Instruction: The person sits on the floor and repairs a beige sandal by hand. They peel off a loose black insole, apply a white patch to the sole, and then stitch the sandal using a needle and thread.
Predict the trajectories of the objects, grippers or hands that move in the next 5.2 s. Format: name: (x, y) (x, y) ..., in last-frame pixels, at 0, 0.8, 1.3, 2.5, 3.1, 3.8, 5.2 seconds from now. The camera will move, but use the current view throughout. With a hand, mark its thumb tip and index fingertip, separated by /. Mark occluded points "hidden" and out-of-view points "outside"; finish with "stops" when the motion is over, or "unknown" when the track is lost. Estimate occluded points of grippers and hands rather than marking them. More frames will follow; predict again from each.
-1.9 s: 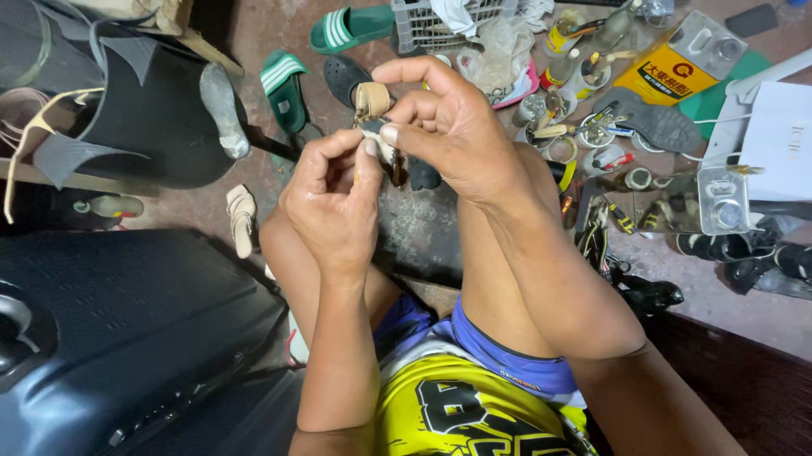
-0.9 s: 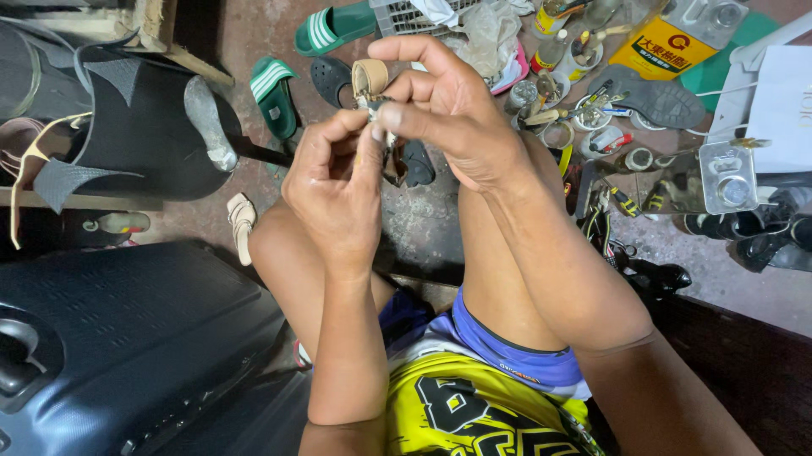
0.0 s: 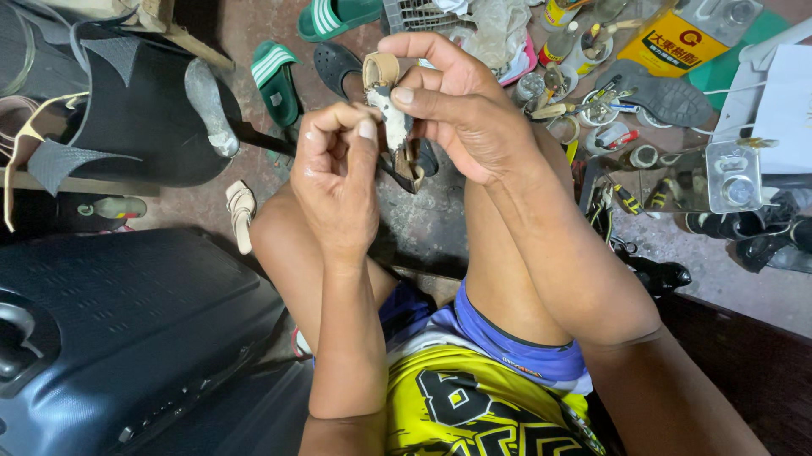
beige sandal with worn black sole: (392, 117) outside outside (292, 38) (284, 47) (317, 35) (267, 44)
left hand: (371, 127)/(362, 120) outside outside (283, 39)/(251, 12) (281, 66)/(245, 41) (258, 48)/(249, 27) (247, 91)/(209, 68)
right hand: (408, 99)/(390, 50) outside outside (302, 18)/outside (299, 46)/outside (341, 6)/outside (320, 99)/(311, 61)

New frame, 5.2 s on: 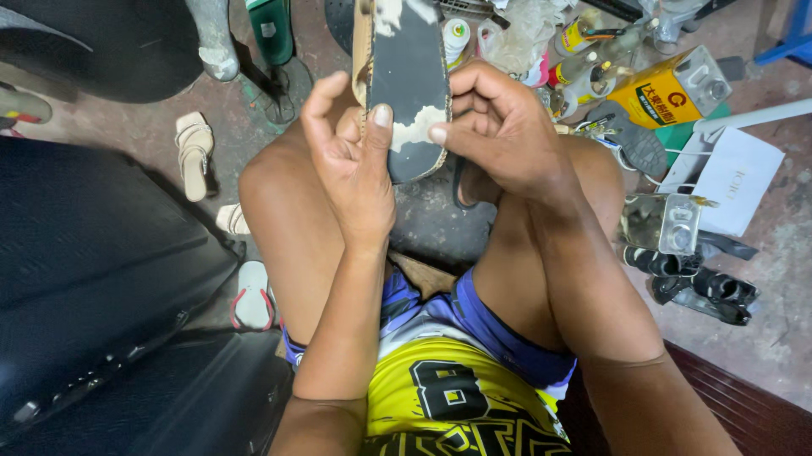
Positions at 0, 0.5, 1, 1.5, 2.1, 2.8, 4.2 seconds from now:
beige sandal with worn black sole: (409, 79) (443, 114) (433, 130) (425, 129) (437, 135) (438, 137) (442, 139)
left hand: (383, 115)/(343, 80) (443, 143)/(425, 123) (423, 145)/(412, 132) (405, 145)/(402, 131) (435, 156)/(416, 135) (425, 145)/(415, 139) (423, 147)/(419, 146)
right hand: (438, 134)/(438, 101) (458, 129)/(453, 116) (435, 142)/(432, 135) (433, 152)/(431, 128) (446, 134)/(443, 112) (443, 136)/(445, 103) (443, 157)/(441, 106)

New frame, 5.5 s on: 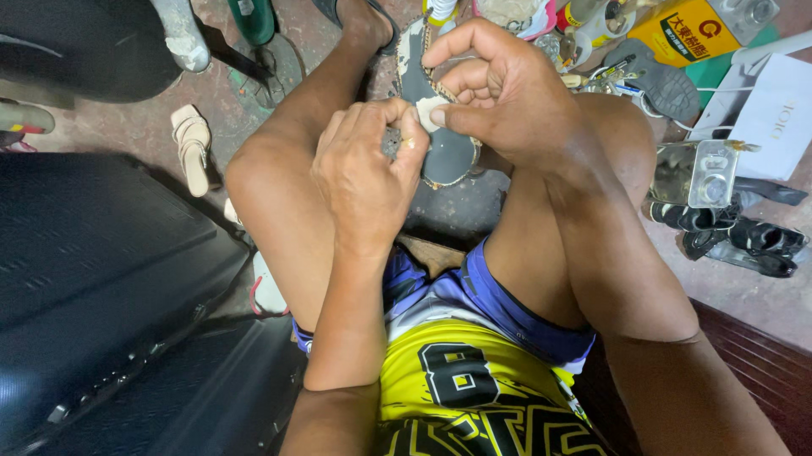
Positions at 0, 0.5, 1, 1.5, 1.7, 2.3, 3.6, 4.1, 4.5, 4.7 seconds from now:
beige sandal with worn black sole: (431, 101) (436, 107) (437, 101) (434, 100) (438, 93) (420, 76) (412, 59) (390, 64) (377, 69) (371, 69)
left hand: (413, 113)/(403, 117) (404, 105)/(402, 104) (414, 111)/(403, 103) (393, 96)/(395, 100) (367, 98)/(378, 119) (406, 113)/(395, 75) (380, 113)/(360, 124) (390, 114)/(369, 114) (368, 115)/(357, 116) (358, 115)/(348, 113)
right hand: (437, 120)/(430, 62) (443, 121)/(434, 59) (443, 117)/(438, 56) (449, 109)/(447, 51) (459, 81)/(457, 36) (444, 91)/(446, 22) (419, 82)/(424, 27) (406, 91)/(402, 49) (391, 102)/(385, 67) (383, 111)/(373, 73)

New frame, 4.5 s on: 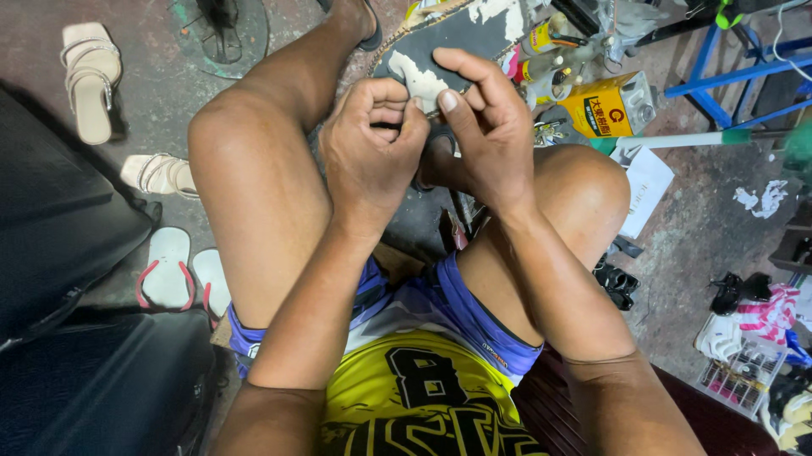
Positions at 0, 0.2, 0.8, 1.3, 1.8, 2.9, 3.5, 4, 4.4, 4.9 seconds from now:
beige sandal with worn black sole: (441, 57) (434, 54) (427, 73) (439, 74) (436, 78) (414, 118) (408, 127) (419, 119) (427, 112) (426, 112)
left hand: (417, 102)/(405, 98) (404, 98)/(394, 92) (377, 97)/(380, 78) (389, 102)/(379, 65) (393, 107)/(385, 74) (407, 117)/(403, 68) (413, 153)/(387, 40) (427, 130)/(408, 101) (428, 131)/(418, 102) (425, 123)/(416, 107)
right hand: (441, 95)/(445, 57) (430, 102)/(432, 59) (448, 96)/(459, 48) (473, 85)/(474, 45) (465, 91)/(471, 46) (436, 128)/(430, 84) (434, 128)/(429, 99) (444, 115)/(440, 93) (440, 118)/(443, 82) (442, 113)/(444, 66)

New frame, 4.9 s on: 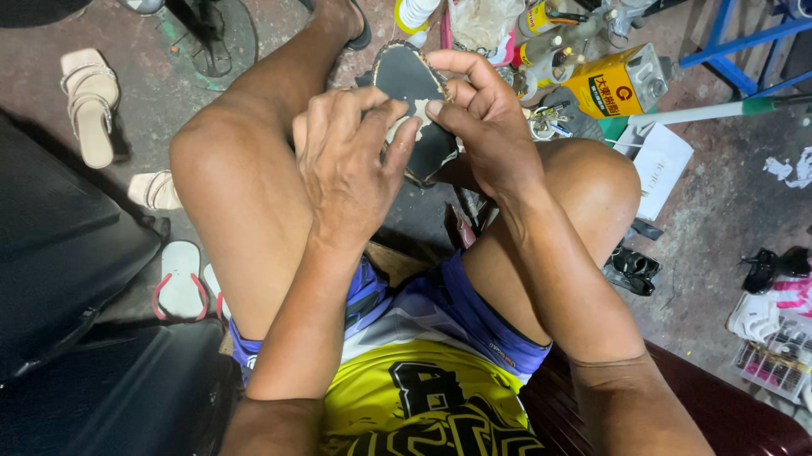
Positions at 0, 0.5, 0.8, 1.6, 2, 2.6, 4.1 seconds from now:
beige sandal with worn black sole: (414, 111) (407, 121) (408, 127) (416, 91) (411, 101) (440, 119) (454, 167)
left hand: (412, 124)/(400, 108) (397, 118)/(387, 109) (390, 114)/(387, 111) (386, 110)/(384, 107) (383, 106)/(390, 109) (445, 137)/(409, 50) (439, 132)/(394, 40)
right hand: (431, 110)/(431, 59) (411, 115)/(414, 64) (414, 119)/(419, 68) (440, 90)/(446, 48) (444, 87)/(440, 52) (463, 107)/(458, 69) (474, 141)/(483, 126)

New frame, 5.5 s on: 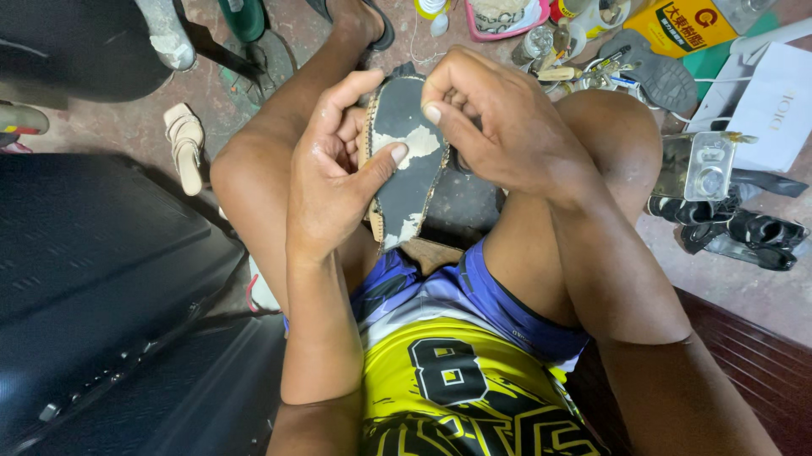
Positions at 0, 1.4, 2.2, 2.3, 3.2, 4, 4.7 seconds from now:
beige sandal with worn black sole: (406, 158) (393, 58) (378, 129) (381, 132) (377, 147) (391, 91) (374, 67)
left hand: (408, 152)/(378, 75) (364, 108)/(324, 52) (350, 127)/(345, 111) (347, 128)/(344, 114) (353, 140)/(349, 120) (390, 100)/(361, 79) (389, 100)/(357, 88)
right hand: (424, 108)/(435, 101) (428, 42)/(412, 35) (432, 130)/(435, 108) (429, 134)/(447, 115) (407, 156)/(383, 76) (416, 100)/(411, 17) (409, 77)/outside

